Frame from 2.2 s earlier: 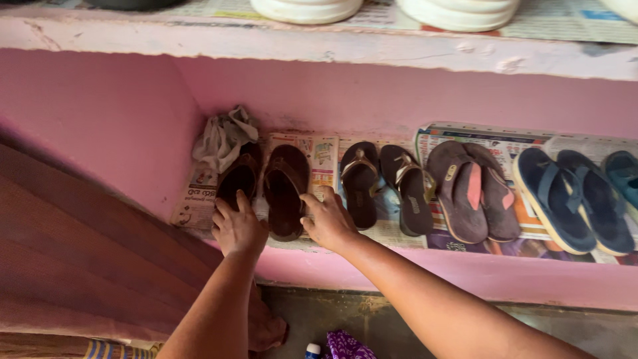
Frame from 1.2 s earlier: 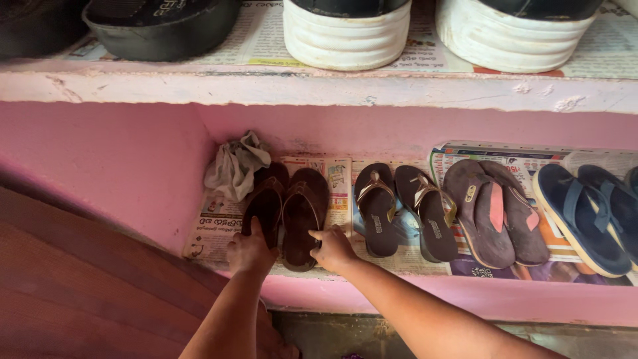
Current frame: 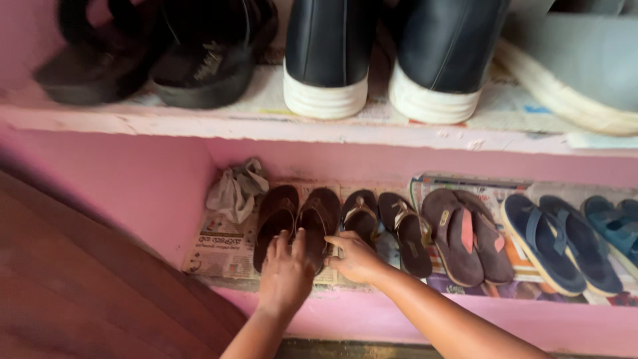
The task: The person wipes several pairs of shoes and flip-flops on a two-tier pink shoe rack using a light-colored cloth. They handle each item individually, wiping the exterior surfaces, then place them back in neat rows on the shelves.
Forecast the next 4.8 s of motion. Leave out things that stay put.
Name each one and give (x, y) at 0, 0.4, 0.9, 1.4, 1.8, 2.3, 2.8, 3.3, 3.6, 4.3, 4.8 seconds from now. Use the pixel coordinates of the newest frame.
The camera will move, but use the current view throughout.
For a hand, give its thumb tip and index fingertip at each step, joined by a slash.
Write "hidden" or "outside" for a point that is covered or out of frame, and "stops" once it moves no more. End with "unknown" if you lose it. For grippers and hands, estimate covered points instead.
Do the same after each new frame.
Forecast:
dark brown flip-flop: (275, 223) (272, 237) (266, 257) stops
dark brown flip-flop: (318, 225) (315, 234) (310, 246) stops
left hand: (307, 261)/(298, 227) (323, 226)/(323, 182) (272, 177)/(226, 63) (190, 126)/(129, 21) (198, 141)/(123, 38) (329, 82)/outside (339, 97)/(296, 3) (264, 142)/(199, 50) (246, 162)/(172, 73) (378, 182)/(345, 94) (475, 203)/(476, 127)
right hand: (325, 262)/(328, 236) (332, 226)/(314, 186) (304, 181)/(284, 110) (221, 132)/(211, 66) (216, 144)/(211, 86) (447, 73)/outside (461, 119)/(449, 54) (316, 183)/(305, 101) (284, 170)/(262, 83) (414, 188)/(408, 106) (513, 207)/(523, 129)

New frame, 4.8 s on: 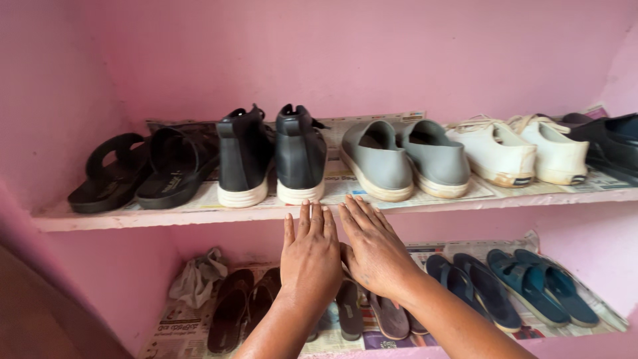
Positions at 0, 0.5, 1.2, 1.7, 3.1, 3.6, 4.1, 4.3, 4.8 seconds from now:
left hand: (330, 246)/(323, 206) (375, 253)/(369, 213) (454, 245)/(445, 203) (517, 241)/(511, 203) (604, 286)/(599, 246) (569, 339)/(550, 301) (558, 349)/(538, 312) (555, 348)/(536, 311) (533, 345)/(515, 311)
right hand: (349, 245)/(346, 204) (393, 253)/(388, 212) (463, 248)/(466, 206) (523, 247)/(525, 204) (608, 289)/(617, 252) (591, 346)/(599, 311) outside/(581, 330) outside/(576, 330) (551, 358)/(551, 323)

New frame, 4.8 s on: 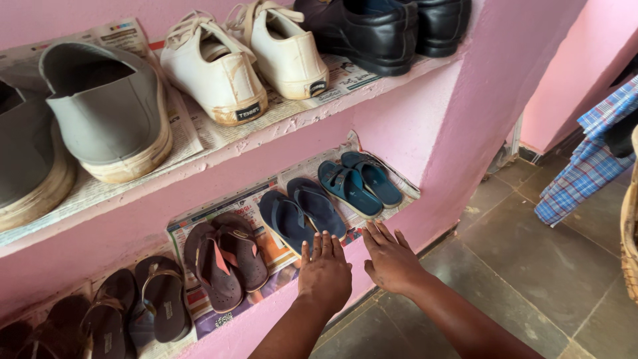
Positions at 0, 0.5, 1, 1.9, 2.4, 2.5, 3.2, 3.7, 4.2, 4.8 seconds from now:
left hand: (347, 265)/(332, 236) (314, 276)/(296, 249) (278, 292)/(259, 264) (208, 328)/(184, 301) (172, 347)/(144, 324) (161, 354)/(132, 332) outside outside outside outside
right hand: (368, 263)/(367, 229) (336, 269)/(332, 235) (302, 283)/(296, 246) (234, 312)/(229, 273) (194, 334)/(189, 289) (186, 339)/(179, 294) outside/(109, 331) outside/(70, 354) outside outside

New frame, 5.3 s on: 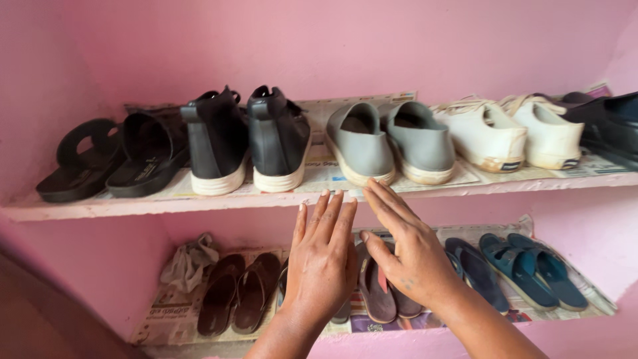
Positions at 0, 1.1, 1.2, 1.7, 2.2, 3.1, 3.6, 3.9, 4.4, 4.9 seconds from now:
left hand: (349, 240)/(348, 199) (385, 182)/(370, 126) (379, 183)/(375, 125) (417, 179)/(401, 116) (498, 192)/(502, 122) (512, 155)/(507, 120) (513, 159)/(508, 122) (516, 158)/(512, 124) (516, 148)/(511, 145) (534, 152)/(525, 141)
right hand: (369, 238)/(370, 189) (413, 177)/(436, 125) (414, 175)/(433, 126) (474, 152)/(506, 117) (499, 152)/(519, 128) (497, 121)/(489, 119) (534, 122)/(532, 118) (528, 130)/(529, 134) (503, 134)/(495, 124) (521, 129)/(519, 125)

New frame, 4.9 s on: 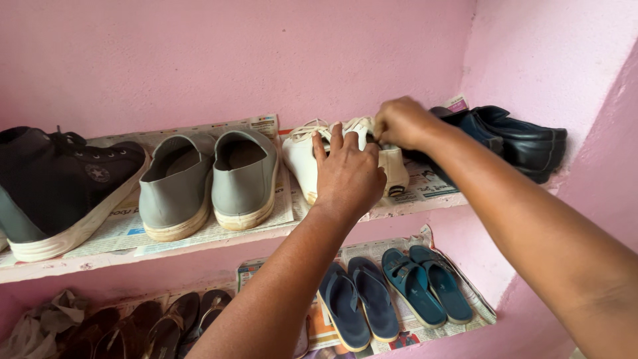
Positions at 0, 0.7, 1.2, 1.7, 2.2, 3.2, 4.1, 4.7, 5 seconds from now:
left hand: (370, 170)/(366, 158) (372, 177)/(365, 154) (372, 183)/(363, 164) (376, 184)/(367, 165) (371, 187)/(363, 169) (361, 185)/(351, 161) (318, 197)/(304, 176) (203, 204)/(181, 163) (86, 182)/(44, 143)
right hand: (379, 140)/(378, 136) (372, 134)/(373, 115) (381, 126)/(382, 126) (371, 139)/(371, 137) (378, 132)/(376, 125) (367, 121)/(379, 119) (321, 137)/(322, 133) (224, 162)/(222, 152) (114, 154)/(104, 130)

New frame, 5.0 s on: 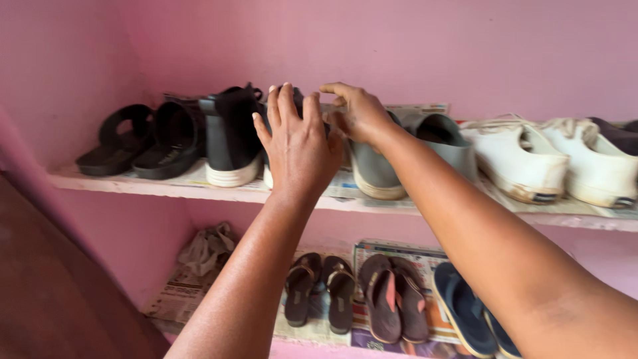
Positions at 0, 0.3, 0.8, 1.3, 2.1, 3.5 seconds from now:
left hand: (328, 134)/(312, 97) (311, 138)/(297, 97) (307, 149)/(296, 109) (320, 164)/(308, 112) (369, 239)/(344, 186) (497, 352)/(465, 296)
right hand: (329, 117)/(324, 96) (311, 91)/(309, 87) (292, 84)/(291, 80) (339, 115)/(339, 100) (403, 242)/(424, 194) (507, 350)/(523, 300)

